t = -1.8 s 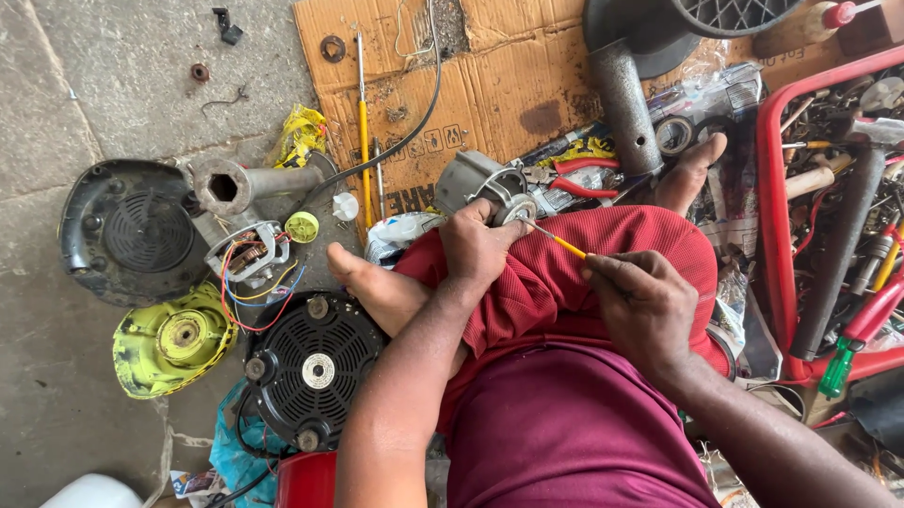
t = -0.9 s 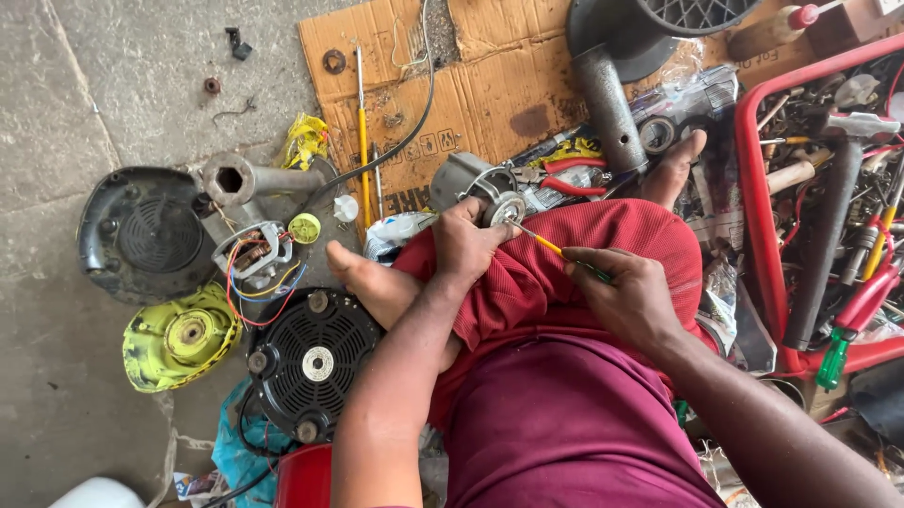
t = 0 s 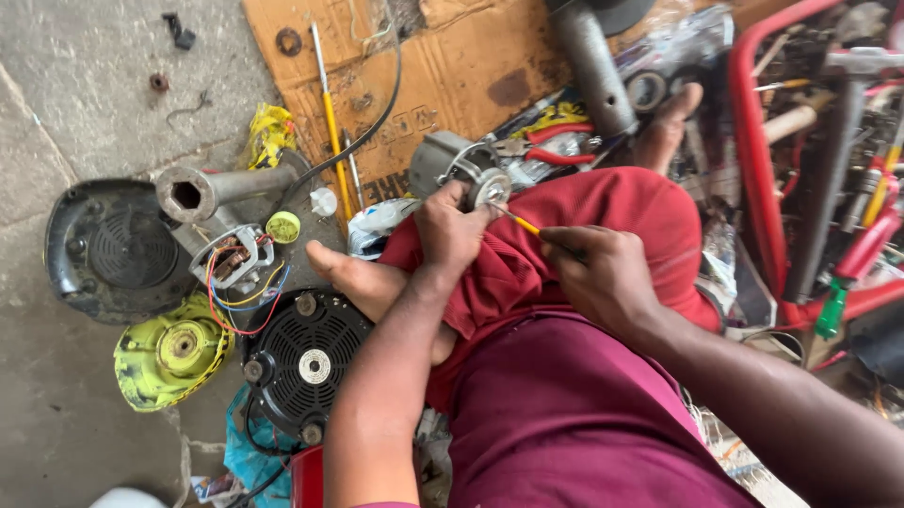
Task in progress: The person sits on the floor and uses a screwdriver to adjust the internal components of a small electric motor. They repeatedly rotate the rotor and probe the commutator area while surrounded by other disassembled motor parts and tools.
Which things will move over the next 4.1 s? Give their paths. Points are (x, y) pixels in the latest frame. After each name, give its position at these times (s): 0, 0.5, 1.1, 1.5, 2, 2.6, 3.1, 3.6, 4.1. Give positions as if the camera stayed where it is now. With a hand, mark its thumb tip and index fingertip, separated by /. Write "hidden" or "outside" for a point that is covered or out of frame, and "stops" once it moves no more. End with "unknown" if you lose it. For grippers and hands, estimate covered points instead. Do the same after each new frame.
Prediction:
left hand: (500, 205)/(484, 204) (495, 206)/(479, 204) (502, 203)/(482, 206) (511, 202)/(491, 188) (489, 202)/(479, 195) (501, 200)/(485, 186) (488, 197)/(477, 187) stops
right hand: (551, 250)/(547, 234) (556, 262)/(548, 243) (546, 264)/(535, 240) (550, 245)/(534, 231) (559, 266)/(548, 245) (556, 262)/(555, 237) (559, 256)/(548, 233) (554, 250)/(540, 226) (543, 247)/(532, 224)

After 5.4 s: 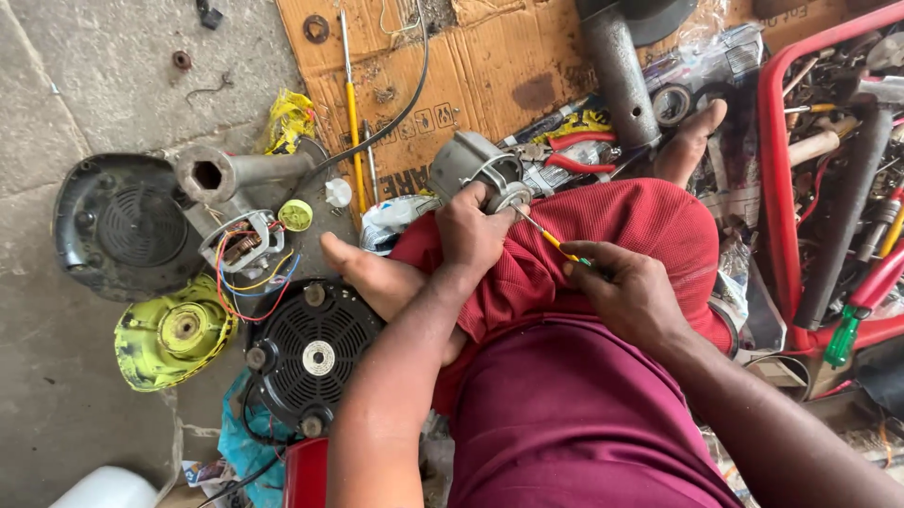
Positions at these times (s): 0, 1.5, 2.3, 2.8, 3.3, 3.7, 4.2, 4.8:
small grey electric motor: (479, 171) (494, 195) (490, 198) (486, 161) (487, 170) (486, 164) stops
left hand: (521, 205)/(500, 201) (522, 227)/(493, 229) (523, 225)/(496, 227) (528, 194)/(508, 187) (531, 202)/(508, 195) (530, 199)/(509, 190) (533, 199)/(511, 186) (531, 196)/(508, 182)
right hand: (571, 272)/(567, 249) (568, 300)/(558, 278) (575, 290)/(564, 262) (582, 253)/(568, 247) (586, 266)/(578, 245) (589, 262)/(572, 241) (594, 237)/(576, 232) (577, 269)/(567, 246)

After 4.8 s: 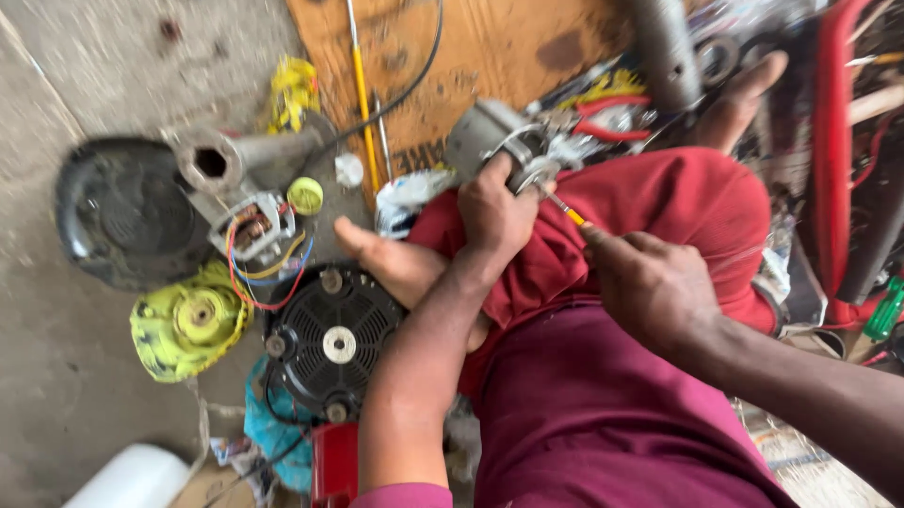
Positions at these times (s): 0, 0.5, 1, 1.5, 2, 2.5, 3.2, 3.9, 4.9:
short yellow screwdriver with green handle: (582, 223) (588, 233) (587, 225) (575, 220) (591, 239) (581, 225) (579, 222) (577, 222) (584, 226)
right hand: (597, 261)/(586, 236) (611, 225)/(591, 221) (602, 252)/(594, 227) (587, 237)/(580, 221) (602, 261)/(587, 230) (600, 252)/(580, 225) (596, 248)/(581, 227) (591, 249)/(578, 228) (606, 230)/(588, 226)

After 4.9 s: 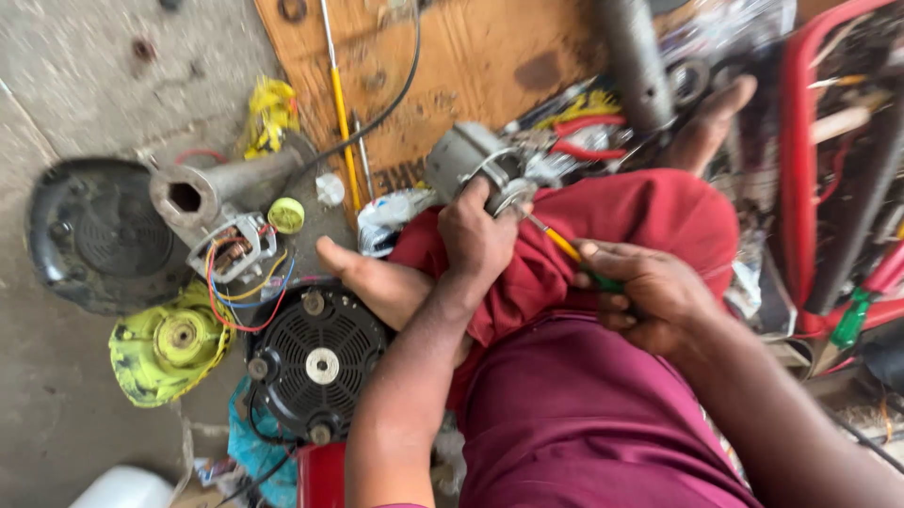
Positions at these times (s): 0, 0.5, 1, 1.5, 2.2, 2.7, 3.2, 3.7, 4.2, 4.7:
small grey electric motor: (476, 165) (473, 188) (475, 173) (475, 181) (471, 173) (471, 187) (473, 161) (476, 182) (465, 166) (478, 196)
short yellow screwdriver with green handle: (571, 251) (562, 265) (555, 251) (567, 264) (555, 260) (550, 259) (560, 244) (562, 259) (557, 246) (598, 318)
left hand: (526, 205)/(502, 197) (519, 222)/(498, 215) (517, 205)/(495, 198) (516, 213)/(492, 208) (515, 200)/(497, 188) (511, 214)/(499, 205) (510, 207)/(487, 203) (509, 216)/(494, 208) (502, 207)/(482, 199) (503, 228)/(488, 212)
right hand: (593, 256)/(575, 251) (578, 299)/(558, 268) (580, 256)/(567, 253) (578, 277)/(572, 250) (572, 252)/(557, 248) (576, 299)/(559, 263) (577, 251)/(563, 249) (577, 289)/(561, 260) (571, 252)/(564, 254) (635, 355)/(620, 326)

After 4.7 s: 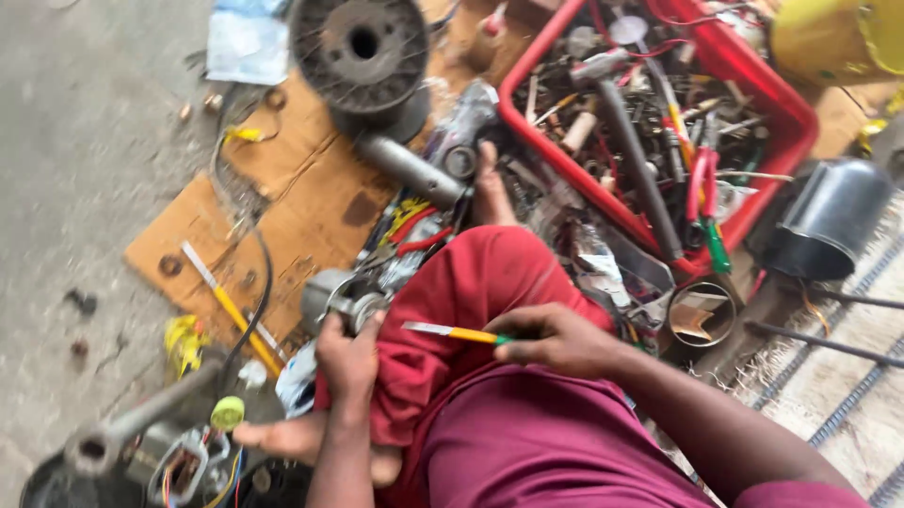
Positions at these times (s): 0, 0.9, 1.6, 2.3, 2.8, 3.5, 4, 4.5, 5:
small grey electric motor: (343, 303) (359, 296) (298, 306) (198, 346) (202, 356) (209, 341) stops
short yellow screwdriver with green handle: (472, 334) (558, 222) (558, 222) hidden hidden hidden hidden hidden hidden
long yellow screwdriver with green handle: (688, 155) (678, 122) (735, 230) (432, 269) (340, 366) (352, 351) (342, 346) (354, 322) (369, 304)
pink-handled pliers: (703, 179) (703, 179) (700, 109) (624, 123) stops
left hand: (377, 312)/(360, 308) (380, 305)/(369, 308) (300, 315)/(279, 305) (245, 334)/(218, 329) (246, 345)/(230, 343) (257, 329)/(244, 330) (252, 326)/(243, 325) (250, 330)/(239, 324) (257, 324)/(247, 322)
right hand: (507, 346)/(492, 329) (692, 228)/(704, 220) (716, 316)/(688, 298) (566, 302)/(557, 267) (482, 326)/(464, 301) (489, 321)/(478, 298) (488, 310)/(474, 290) (493, 283)/(480, 266) (503, 261)/(492, 252)

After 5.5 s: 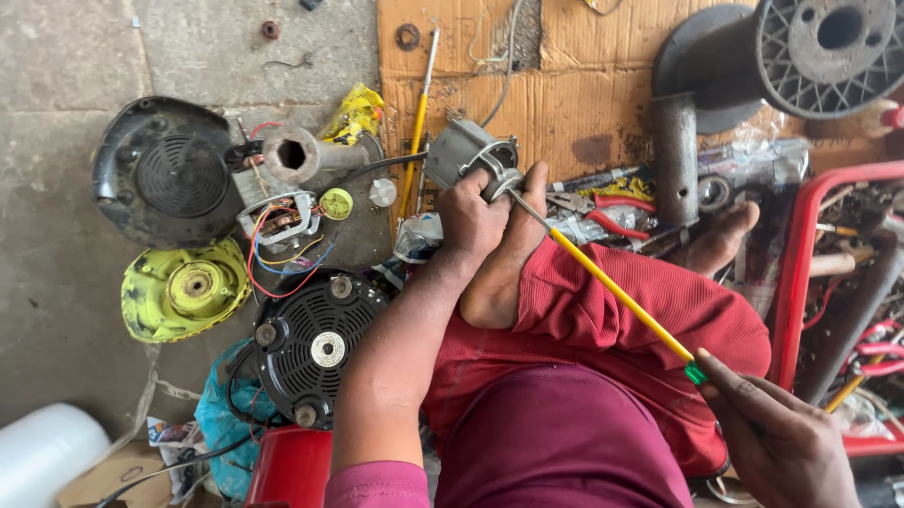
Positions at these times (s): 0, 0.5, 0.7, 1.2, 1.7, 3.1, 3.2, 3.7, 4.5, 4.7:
long yellow screwdriver with green handle: (636, 306) (635, 326) (609, 320) (623, 345) (613, 327) (646, 318) (649, 325) (618, 323) (615, 335) (617, 338)
left hand: (511, 187)/(507, 176) (506, 184)/(501, 173) (503, 180)/(504, 165) (509, 198)/(507, 190) (504, 189)/(501, 179) (509, 199)/(500, 190) (508, 199)/(502, 192) (508, 197)/(502, 188) (510, 203)/(498, 195) (510, 205)/(497, 197)
right hand: (706, 397)/(704, 356) (701, 393)/(679, 375) (700, 394)/(664, 381) (679, 436)/(675, 398) (687, 394)/(657, 382) (713, 403)/(720, 370) (712, 409)/(720, 365) (683, 422)/(682, 377) (688, 416)/(674, 387) (688, 428)/(685, 392)

